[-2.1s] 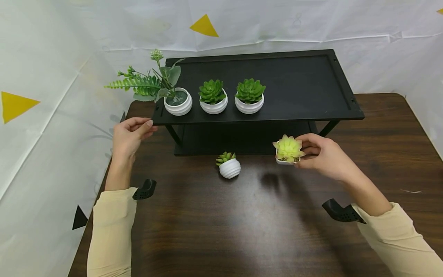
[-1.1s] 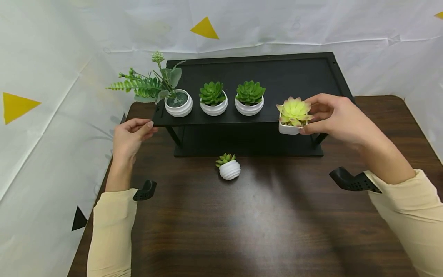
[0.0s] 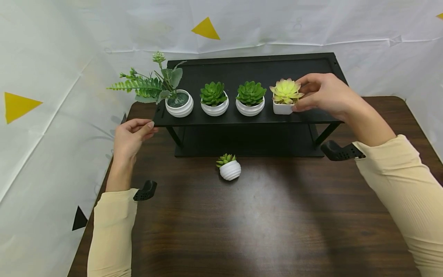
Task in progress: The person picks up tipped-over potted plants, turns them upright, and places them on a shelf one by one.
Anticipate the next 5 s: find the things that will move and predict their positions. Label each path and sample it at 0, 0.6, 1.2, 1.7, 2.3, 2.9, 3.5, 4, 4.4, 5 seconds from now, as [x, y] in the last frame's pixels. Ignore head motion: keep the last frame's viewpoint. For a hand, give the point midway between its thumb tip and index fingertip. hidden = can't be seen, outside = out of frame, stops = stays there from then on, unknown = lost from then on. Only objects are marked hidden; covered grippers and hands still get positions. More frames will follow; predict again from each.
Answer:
right hand: [291, 100] [290, 99] [294, 98] [302, 102] [304, 116] [290, 135] [270, 154] [257, 165] [249, 169] [240, 168]

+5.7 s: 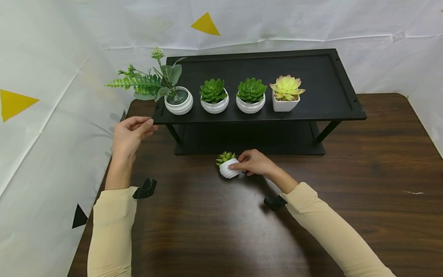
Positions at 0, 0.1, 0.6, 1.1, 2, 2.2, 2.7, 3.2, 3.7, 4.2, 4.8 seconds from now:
red-green succulent in round white pot: [228, 165] [228, 165] [228, 165] [227, 167] [232, 170] stops
right hand: [235, 164] [235, 164] [233, 163] [232, 165] [237, 168] [238, 168] [242, 169] [242, 170] [239, 171] stops

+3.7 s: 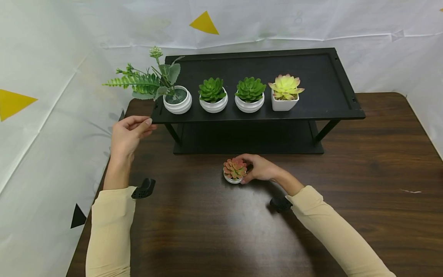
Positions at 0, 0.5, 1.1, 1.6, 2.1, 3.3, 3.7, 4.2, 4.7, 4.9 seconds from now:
red-green succulent in round white pot: [235, 171] [233, 171] [234, 170] [236, 169] [241, 169] [279, 159] [297, 146] [319, 120] [326, 103] [326, 99]
right hand: [238, 170] [236, 170] [237, 170] [239, 169] [244, 169] [279, 160] [296, 148] [317, 126] [323, 109] [322, 106]

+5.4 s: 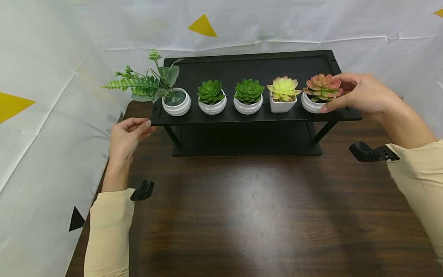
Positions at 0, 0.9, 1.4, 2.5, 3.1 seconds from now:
right hand: [317, 99] [318, 97] [319, 100] [341, 108] [346, 112]

